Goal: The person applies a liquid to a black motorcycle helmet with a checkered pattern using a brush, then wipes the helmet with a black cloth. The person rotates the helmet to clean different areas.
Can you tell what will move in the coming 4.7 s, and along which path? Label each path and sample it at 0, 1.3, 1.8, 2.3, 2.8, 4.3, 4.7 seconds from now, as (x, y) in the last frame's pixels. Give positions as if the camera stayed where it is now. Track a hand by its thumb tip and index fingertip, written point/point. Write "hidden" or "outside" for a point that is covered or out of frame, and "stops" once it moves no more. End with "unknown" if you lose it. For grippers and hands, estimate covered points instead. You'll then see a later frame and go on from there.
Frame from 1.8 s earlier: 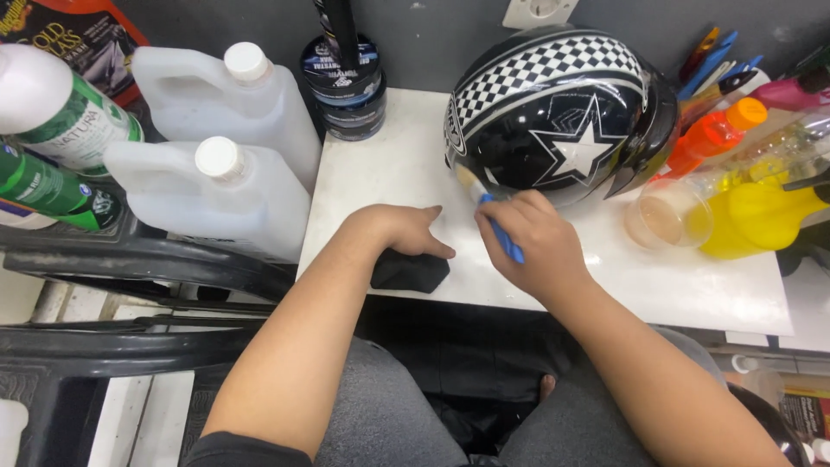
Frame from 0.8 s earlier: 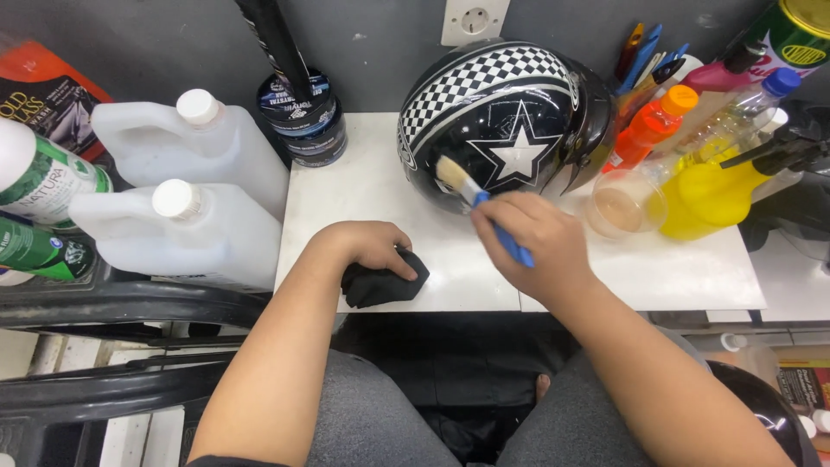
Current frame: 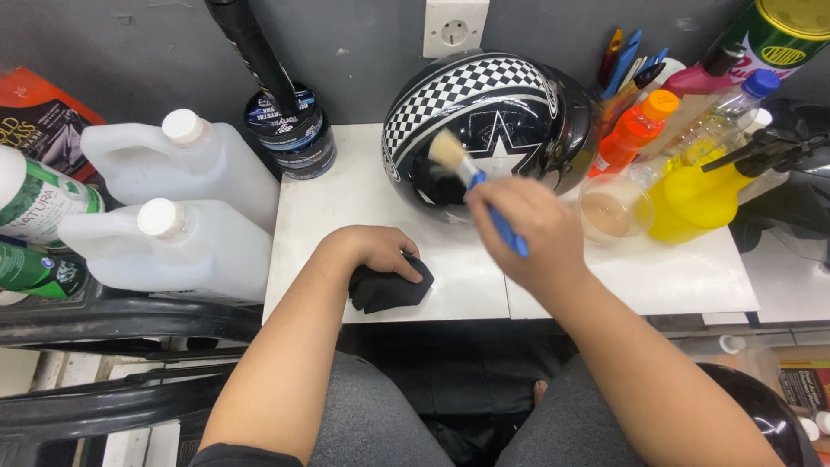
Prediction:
blue-handled paintbrush: (481, 191) (562, 178) (546, 210) (530, 190) (552, 200) (562, 230) (569, 224)
black cloth: (390, 285) (406, 275) (426, 273) (406, 271) (404, 277) (421, 277) (414, 276)
left hand: (417, 280)/(417, 266) (437, 270)/(432, 256) (455, 269)/(449, 257) (438, 263)/(429, 248) (430, 267)/(424, 256) (448, 272)/(443, 262) (442, 271)/(436, 261)
right hand: (473, 201)/(469, 198) (548, 183)/(544, 181) (533, 215)/(530, 210) (521, 208)/(519, 202) (543, 211)/(543, 207) (550, 233)/(545, 234) (555, 218)/(547, 224)

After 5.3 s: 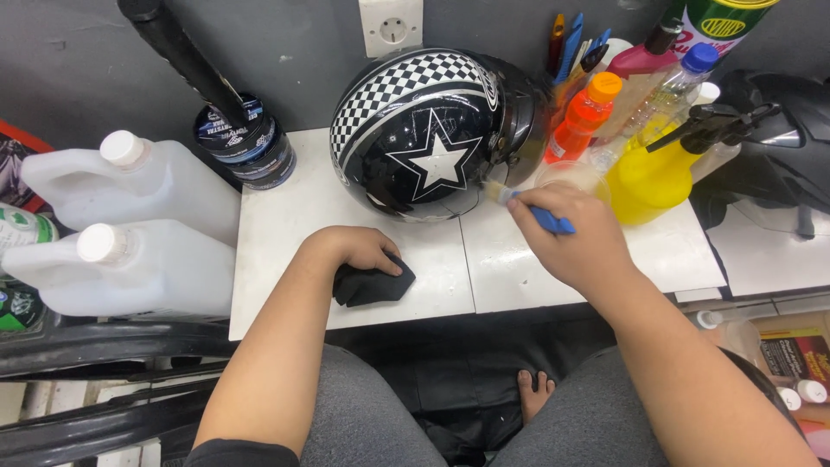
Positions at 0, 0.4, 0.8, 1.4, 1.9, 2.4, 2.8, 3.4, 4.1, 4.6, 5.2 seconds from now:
blue-handled paintbrush: (523, 205) (520, 210) (527, 208) (536, 200) (526, 208) (506, 193) (498, 192) (507, 193) (498, 185) (481, 213) (506, 181)
black cloth: (373, 282) (374, 280) (372, 280) (373, 281) (374, 279) (374, 277) (373, 278) (369, 279) (360, 283) (350, 288) (361, 280)
left hand: (398, 273)/(397, 262) (399, 271)/(398, 261) (398, 271)/(396, 261) (399, 271)/(397, 261) (399, 272)/(399, 260) (399, 271)/(395, 256) (398, 268)/(392, 255) (394, 266)/(390, 256) (384, 268)/(382, 258) (373, 273)/(373, 261) (382, 263)/(382, 253)
right hand: (514, 202)/(513, 208) (509, 203)/(508, 206) (516, 205)/(513, 208) (524, 188)/(516, 195) (512, 205)/(509, 205) (488, 201)/(483, 203) (488, 202)/(481, 202) (491, 204)/(486, 201) (487, 193)/(481, 190) (471, 219)/(465, 222) (495, 189)/(492, 187)

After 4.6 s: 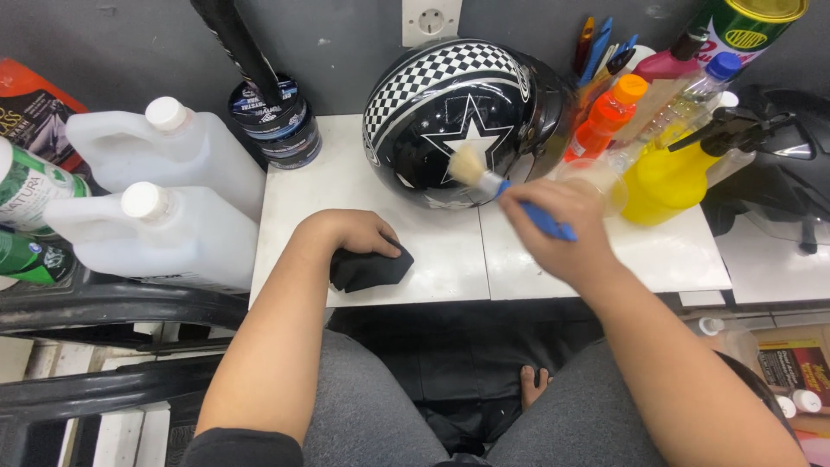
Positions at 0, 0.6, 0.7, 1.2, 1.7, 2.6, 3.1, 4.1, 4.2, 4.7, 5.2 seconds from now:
blue-handled paintbrush: (512, 196) (538, 167) (528, 190) (481, 196) (475, 184) (408, 204) (385, 201) (410, 224) (413, 225) (409, 217) (413, 223)
left hand: (395, 253)/(394, 244) (404, 245)/(403, 238) (406, 249)/(405, 241) (408, 249)/(408, 241) (405, 248)/(393, 245) (391, 249)/(388, 249) (382, 251)/(380, 253) (391, 254)/(387, 255) stops
right hand: (502, 201)/(497, 203) (526, 175)/(523, 173) (517, 198)/(515, 196) (470, 204)/(467, 196) (468, 196)/(462, 188) (402, 211)/(400, 207) (379, 207)/(382, 203) (408, 237)/(409, 233) (410, 233)/(409, 229) stops

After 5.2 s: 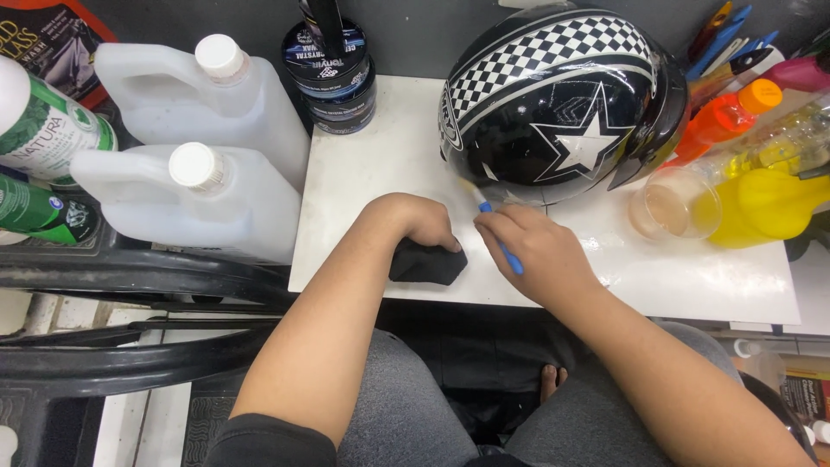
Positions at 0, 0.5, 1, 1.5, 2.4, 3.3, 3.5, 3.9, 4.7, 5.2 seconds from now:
blue-handled paintbrush: (490, 221) (522, 226) (549, 221) (560, 231) (582, 232) (622, 217) (620, 223) (632, 222) (628, 237) (660, 224)
black cloth: (428, 262) (428, 259) (421, 258) (423, 259) (417, 265) (421, 266) (421, 266) (431, 274) (445, 265) (457, 272)
left hand: (451, 241)/(442, 239) (456, 243)/(445, 238) (450, 243)/(434, 235) (455, 246)/(437, 237) (455, 247)/(440, 240) (459, 253)/(442, 245) (461, 252)/(444, 245) (472, 266)/(452, 259) (478, 264)/(454, 254) (497, 277)/(465, 264)
right hand: (483, 230)/(481, 221) (521, 239)/(511, 230) (542, 237)/(533, 223) (554, 241)/(547, 233) (573, 243)/(566, 236) (607, 229)/(600, 223) (606, 231)/(600, 225) (618, 232)/(610, 228) (619, 247)/(609, 241) (644, 231)/(641, 224)

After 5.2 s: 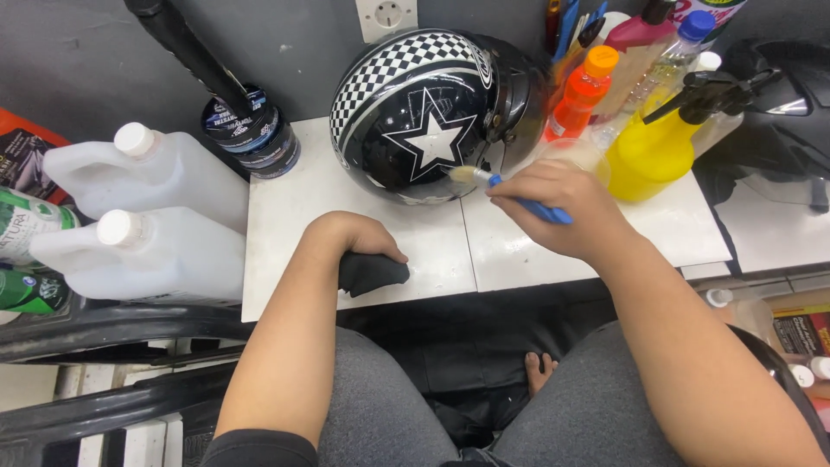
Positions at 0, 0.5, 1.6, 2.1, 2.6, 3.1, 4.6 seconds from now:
blue-handled paintbrush: (508, 191) (511, 188) (595, 185) (587, 194) stops
black cloth: (372, 272) (392, 262) (536, 211) (539, 212) (508, 175) (489, 165) (457, 124)
left hand: (403, 269)/(385, 264) (426, 239)/(417, 240) (545, 189)/(543, 189) (544, 187)/(551, 180) (475, 159)/(498, 146) (455, 163)/(449, 129) (349, 100)/(344, 75)
right hand: (494, 200)/(487, 195) (500, 195)/(499, 188) (600, 202)/(601, 177) (599, 241)/(602, 166) (497, 183)/(513, 128) (502, 139)/(499, 112) (461, 106)/(449, 80)

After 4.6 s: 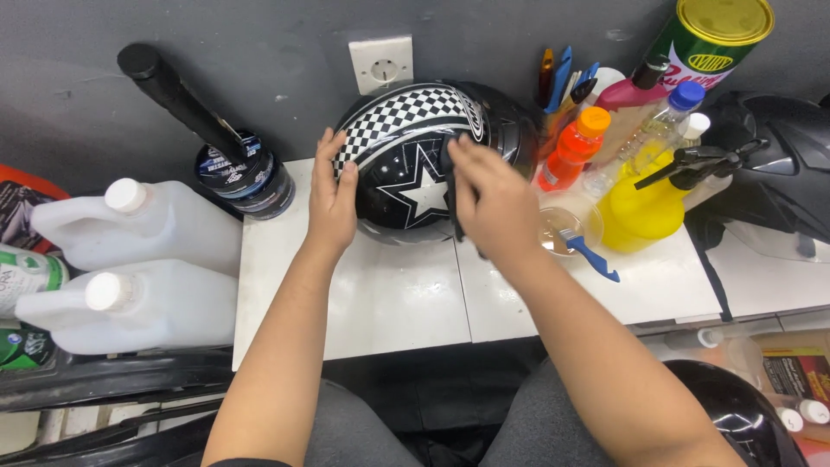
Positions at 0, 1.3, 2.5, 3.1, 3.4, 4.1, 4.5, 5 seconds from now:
black cloth: (454, 188) (420, 216) (454, 186) (405, 204) (402, 188) (382, 214) (407, 225) (403, 187)
left hand: (348, 161)/(343, 134) (351, 157)/(347, 132) (350, 156)/(347, 130) (349, 156)/(347, 131) (352, 156)/(348, 129) (347, 164)/(353, 138) (405, 208)/(403, 180) (373, 162)/(380, 145)
right hand: (458, 171)/(447, 146) (430, 205)/(402, 187) (464, 154)/(450, 125) (405, 174)/(381, 156) (414, 156)/(392, 137) (384, 188)/(357, 158) (410, 225)/(397, 155) (404, 169)/(400, 151)

